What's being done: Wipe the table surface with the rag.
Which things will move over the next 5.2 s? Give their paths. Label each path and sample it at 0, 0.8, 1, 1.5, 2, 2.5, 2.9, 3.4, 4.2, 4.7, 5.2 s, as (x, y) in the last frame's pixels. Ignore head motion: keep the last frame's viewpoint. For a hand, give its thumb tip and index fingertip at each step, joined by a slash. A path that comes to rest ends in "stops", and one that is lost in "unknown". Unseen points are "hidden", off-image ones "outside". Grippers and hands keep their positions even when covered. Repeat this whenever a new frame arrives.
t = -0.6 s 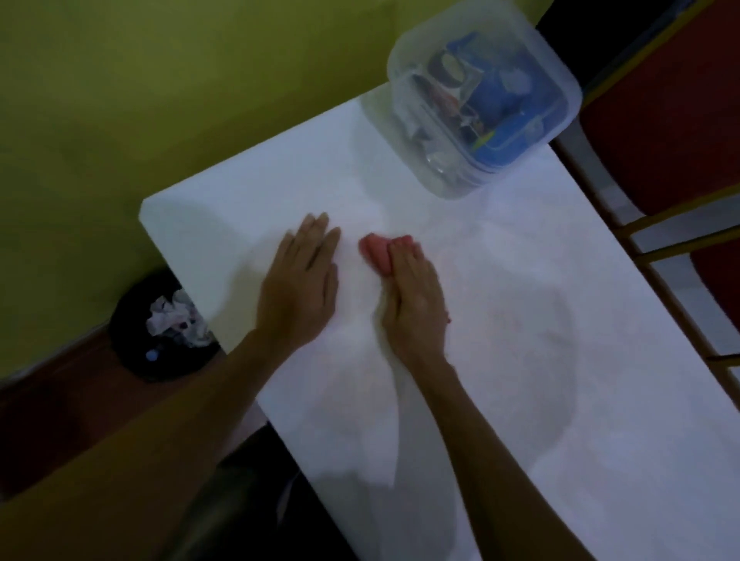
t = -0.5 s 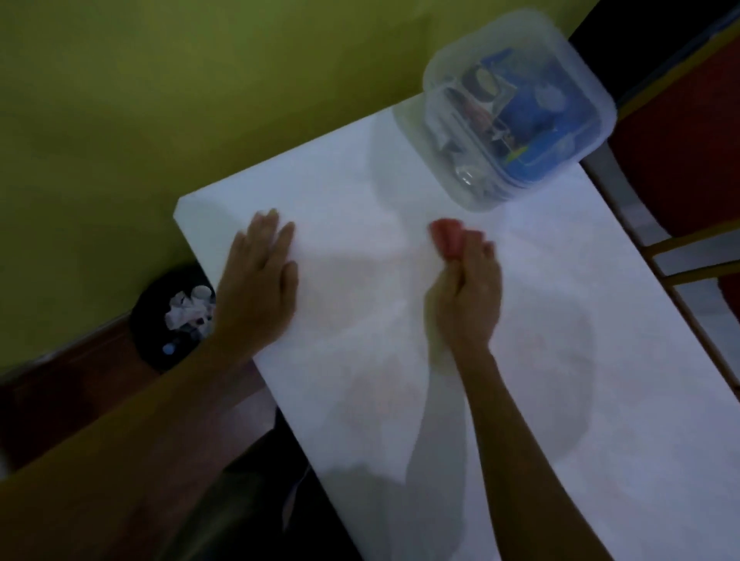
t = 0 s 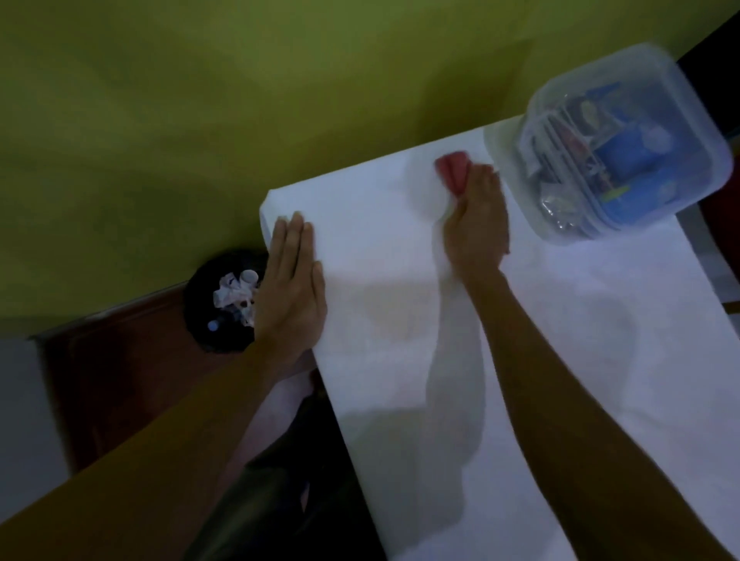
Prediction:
red cleaning rag: (459, 176) (393, 299) (400, 358) (438, 469) outside outside outside outside outside outside outside
left hand: (314, 261)/(302, 224) (313, 262)/(302, 226) (311, 267)/(294, 234) (397, 456)/(385, 404) outside/(445, 509) outside/(462, 532) outside outside outside outside outside
right hand: (468, 208)/(473, 178) (373, 332)/(395, 291) (404, 391)/(417, 339) (423, 479)/(436, 441) outside outside outside outside outside outside outside

